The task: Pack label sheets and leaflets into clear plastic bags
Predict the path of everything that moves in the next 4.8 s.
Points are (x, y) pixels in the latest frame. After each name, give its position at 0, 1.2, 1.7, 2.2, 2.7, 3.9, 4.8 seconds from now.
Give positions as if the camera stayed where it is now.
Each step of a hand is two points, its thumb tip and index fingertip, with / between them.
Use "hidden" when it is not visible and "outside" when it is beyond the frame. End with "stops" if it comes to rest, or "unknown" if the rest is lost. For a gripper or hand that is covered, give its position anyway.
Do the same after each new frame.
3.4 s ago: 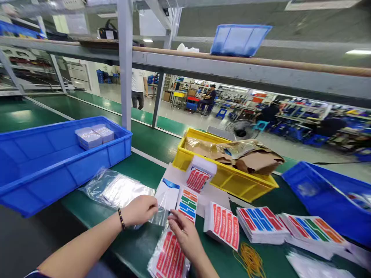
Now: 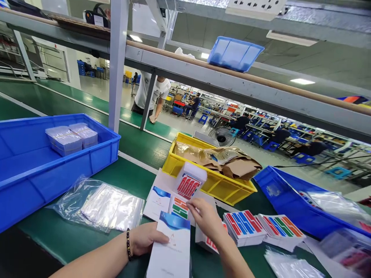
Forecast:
white and blue leaflet: (170, 247) (170, 257) (171, 235) (172, 235) (173, 235) hidden hidden
multicolour label sheet: (180, 208) (181, 214) (178, 215) (179, 216) (178, 213) (165, 237) hidden
red label sheet: (212, 241) (212, 241) (212, 241) (212, 241) hidden (223, 232) (175, 233)
left hand: (168, 245)/(177, 242) (170, 256)/(179, 256) (174, 256)/(174, 254) unknown
right hand: (188, 208)/(185, 211) (191, 197)/(192, 201) (185, 204)/(181, 199) (184, 207)/(182, 200) (187, 200)/(185, 201) (223, 231)/(229, 240) (179, 224)/(180, 226)

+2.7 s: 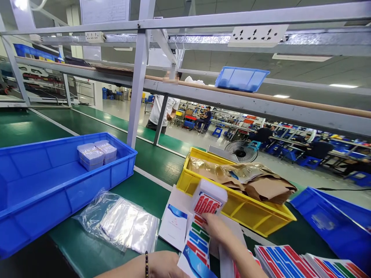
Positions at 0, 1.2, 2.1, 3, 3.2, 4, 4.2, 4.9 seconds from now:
multicolour label sheet: (198, 239) (189, 266) hidden hidden hidden hidden hidden hidden
red label sheet: hidden (259, 268) (201, 254) (227, 235) (219, 238) (198, 277) outside outside
left hand: outside (194, 251)/(192, 252) (196, 258)/(196, 256) (188, 254)/(184, 251) (192, 276)/outside (193, 255)/(191, 254) (195, 259)/(189, 260) (195, 249)/(185, 255)
right hand: (207, 224)/(205, 224) (258, 271)/outside (200, 252)/(201, 255) (237, 252)/(238, 250) (230, 249)/(229, 247) (200, 273)/(197, 273) (203, 268)/(200, 261) (205, 270)/(200, 263)

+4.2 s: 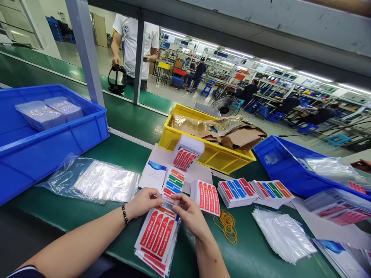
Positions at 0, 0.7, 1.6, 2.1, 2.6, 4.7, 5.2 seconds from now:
clear plastic bag: (158, 229) (159, 227) (159, 214) (160, 217) (157, 228) hidden hidden
red label sheet: (158, 232) (172, 234) (181, 226) (183, 229) (164, 235) hidden hidden
left hand: (164, 202)/(161, 202) (165, 195)/(158, 199) (161, 195)/(157, 195) (166, 202)/(160, 204) (168, 207)/(164, 209) unknown
right hand: (172, 206)/(171, 200) (174, 206)/(170, 202) (173, 203)/(174, 203) (169, 204)/(169, 203) (168, 207)/(170, 211) unknown

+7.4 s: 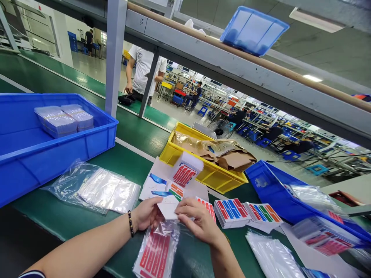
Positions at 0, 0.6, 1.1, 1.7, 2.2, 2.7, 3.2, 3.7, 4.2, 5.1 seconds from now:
clear plastic bag: (159, 246) (172, 253) (184, 260) (184, 260) (184, 260) (184, 260) (184, 260) (163, 246) stops
white and blue leaflet: (167, 204) (168, 226) (159, 232) hidden hidden hidden hidden hidden hidden hidden
multicolour label sheet: (176, 191) (174, 192) (178, 213) (166, 224) (166, 225) hidden hidden hidden hidden hidden
red label sheet: (208, 208) (208, 208) (208, 208) (209, 211) (210, 212) (173, 214) (173, 218) (189, 201) (186, 210) (184, 214)
left hand: (161, 197)/(171, 208) (170, 214)/(172, 217) (167, 198)/(177, 211) (169, 208)/(172, 214) (169, 210)/(172, 215) (167, 197)/(176, 208) (173, 209)/(174, 212) (169, 221)/(168, 226) (169, 219)/(166, 221) (170, 223)/(168, 224)
right hand: (182, 210)/(177, 209) (182, 191)/(181, 190) (191, 195)/(188, 197) (202, 229)/(203, 217) (211, 226)/(203, 220) (168, 234)/(165, 224) (182, 210)/(183, 202) (198, 204)/(196, 200) (194, 207)/(194, 202) (192, 209)/(192, 204)

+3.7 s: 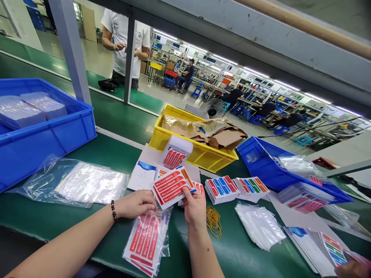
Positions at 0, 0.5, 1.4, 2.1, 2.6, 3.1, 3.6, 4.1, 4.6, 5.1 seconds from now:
clear plastic bag: (151, 232) (149, 231) (150, 231) (153, 219) (148, 225) (148, 229) (146, 233) (151, 232) (152, 229) (152, 229)
red label sheet: (172, 187) (169, 196) (167, 201) (159, 205) (147, 227) (148, 230) (146, 234) (153, 233) stops
left hand: (155, 208)/(155, 212) (155, 206)/(153, 208) (156, 210)/(155, 210) (157, 201)/(155, 203) (157, 198)/(156, 193) (155, 200)/(153, 202) (157, 204)/(156, 206) (159, 201)/(156, 206) (159, 198)/(153, 202) (158, 198)/(153, 201)
right hand: (185, 187)/(185, 183) (181, 190)/(182, 185) (179, 193)/(180, 187) (171, 197)/(175, 185) (163, 206)/(160, 203) (162, 204)/(161, 203) (159, 204)/(160, 207) (160, 202)/(161, 204) stops

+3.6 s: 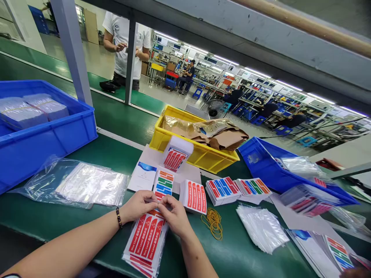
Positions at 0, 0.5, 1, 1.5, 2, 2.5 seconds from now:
clear plastic bag: (147, 234) (152, 233) (153, 230) (153, 230) (150, 231) (157, 235)
red label sheet: (146, 236) (152, 235) (153, 232) (153, 233) (150, 233) (157, 237)
left hand: (158, 205)/(156, 207) (159, 202)/(156, 207) (159, 199)/(153, 203) (158, 199)/(154, 203) (154, 195)/(153, 194) (151, 202)/(150, 200)
right hand: (160, 205)/(161, 208) (160, 204)/(161, 205) (161, 202)/(162, 204) (162, 203)/(163, 205) (163, 203)/(163, 206) (161, 200)/(163, 199)

